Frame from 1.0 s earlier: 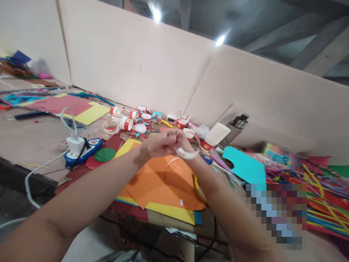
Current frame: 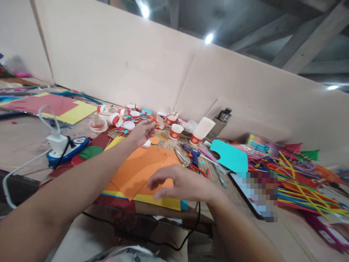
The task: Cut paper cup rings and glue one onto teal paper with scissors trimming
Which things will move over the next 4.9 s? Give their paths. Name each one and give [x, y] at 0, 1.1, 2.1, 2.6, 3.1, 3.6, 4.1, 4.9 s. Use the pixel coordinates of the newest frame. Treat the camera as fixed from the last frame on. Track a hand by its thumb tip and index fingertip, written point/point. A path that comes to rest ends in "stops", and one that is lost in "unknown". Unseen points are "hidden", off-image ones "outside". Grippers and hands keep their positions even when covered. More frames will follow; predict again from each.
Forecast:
red paper cup ring: [160, 122] [166, 127] [179, 144] [169, 137] [159, 129] stops
yellow-handled scissors: [185, 164] [200, 150] [189, 143] [190, 146] [179, 151] stops
left hand: [157, 123]/[155, 122] [165, 133]/[166, 133] [173, 138]/[172, 136] unknown
right hand: [155, 194]/[150, 189] [196, 156]/[195, 145] [179, 144]/[183, 139] [179, 145]/[181, 140] [172, 154]/[172, 145] [174, 154]/[171, 144] [175, 154]/[171, 147] [177, 153]/[172, 144]

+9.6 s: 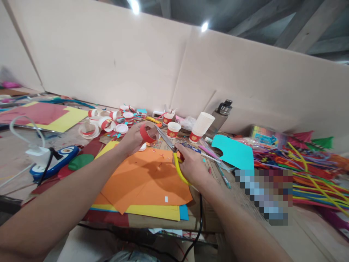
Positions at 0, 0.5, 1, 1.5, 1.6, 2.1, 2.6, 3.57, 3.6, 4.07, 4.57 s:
red paper cup ring: [148, 134] [150, 138] [148, 134] [150, 138] [150, 138] [148, 135] [149, 138] [147, 135] [147, 135] [144, 132] [162, 138]
yellow-handled scissors: [175, 152] [174, 152] [175, 152] [175, 153] [175, 153] [174, 153] [174, 153] [174, 152] [174, 152] [175, 152] [186, 148]
left hand: [160, 131]/[155, 134] [164, 134]/[159, 136] [161, 131]/[157, 133] [163, 134]/[157, 134] [162, 134]/[157, 135] [158, 126]/[153, 128] [160, 131]/[155, 132] [160, 132]/[156, 135] [160, 132]/[156, 135] [157, 129]/[153, 132] [160, 138]/[158, 141]
right hand: [177, 155]/[171, 147] [175, 156]/[172, 146] [177, 155]/[172, 147] [176, 156]/[172, 145] [177, 156]/[172, 145] [179, 156]/[171, 146] [177, 156]/[172, 146] [177, 155]/[172, 147] [178, 155]/[172, 146] [177, 156]/[172, 146] [178, 146]/[178, 143]

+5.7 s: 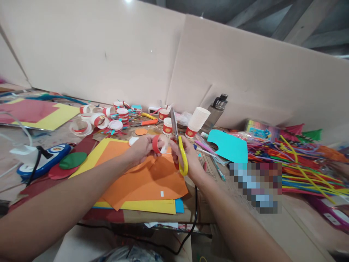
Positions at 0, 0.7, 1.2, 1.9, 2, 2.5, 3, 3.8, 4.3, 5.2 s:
red paper cup ring: [159, 144] [150, 132] [147, 131] [144, 132] [143, 132] [141, 129] [142, 130] [143, 132] stops
yellow-handled scissors: [179, 143] [168, 149] stops
left hand: [169, 144]/[162, 147] [154, 126]/[148, 127] [154, 126]/[150, 128] [155, 127]/[151, 134] [155, 127]/[151, 133] [153, 124]/[150, 129] [153, 128]/[150, 133] [157, 131]/[153, 131] [154, 128]/[150, 133] [155, 131]/[148, 135]
right hand: [169, 142]/[171, 140] [164, 152]/[162, 143] [166, 153]/[163, 146] [168, 152]/[164, 143] [169, 152]/[164, 143] [168, 153]/[164, 143] [170, 154]/[165, 142] stops

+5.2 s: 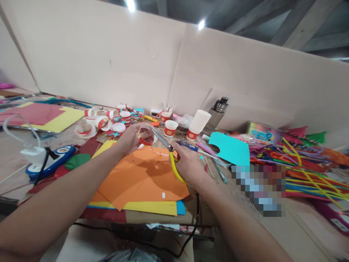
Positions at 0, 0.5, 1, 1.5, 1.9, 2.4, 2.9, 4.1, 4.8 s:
left hand: [157, 133]/[150, 137] [153, 127]/[150, 128] [158, 134]/[152, 137] [155, 128]/[151, 129] [159, 135]/[155, 135] [156, 133]/[154, 136] [158, 136]/[156, 138] [158, 137]/[154, 139] [158, 136]/[155, 135]

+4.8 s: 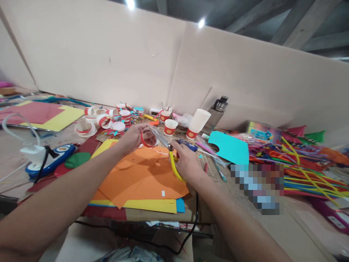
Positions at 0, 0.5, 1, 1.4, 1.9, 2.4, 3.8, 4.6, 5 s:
red paper cup ring: [148, 138] [145, 133] [145, 134] [146, 138] [150, 135] [158, 146] [164, 153] [165, 157] [164, 162]
yellow-handled scissors: [171, 151] [172, 152] [172, 151] [171, 152] [178, 148] [176, 145] [177, 153] [180, 150] [181, 148]
left hand: [157, 134]/[155, 133] [157, 132]/[153, 137] [156, 133]/[153, 135] [158, 136]/[153, 140] [154, 136]/[150, 135] [153, 141]/[153, 140] [172, 149]/[171, 147] [162, 148]/[166, 147] [167, 151]/[166, 154]
right hand: [173, 155]/[169, 143] [173, 153]/[169, 145] [173, 154]/[168, 143] [173, 155]/[168, 144] [172, 149]/[171, 148] [162, 146]/[170, 139] [166, 156]/[168, 154] [167, 155]/[175, 144] [167, 153]/[176, 142]

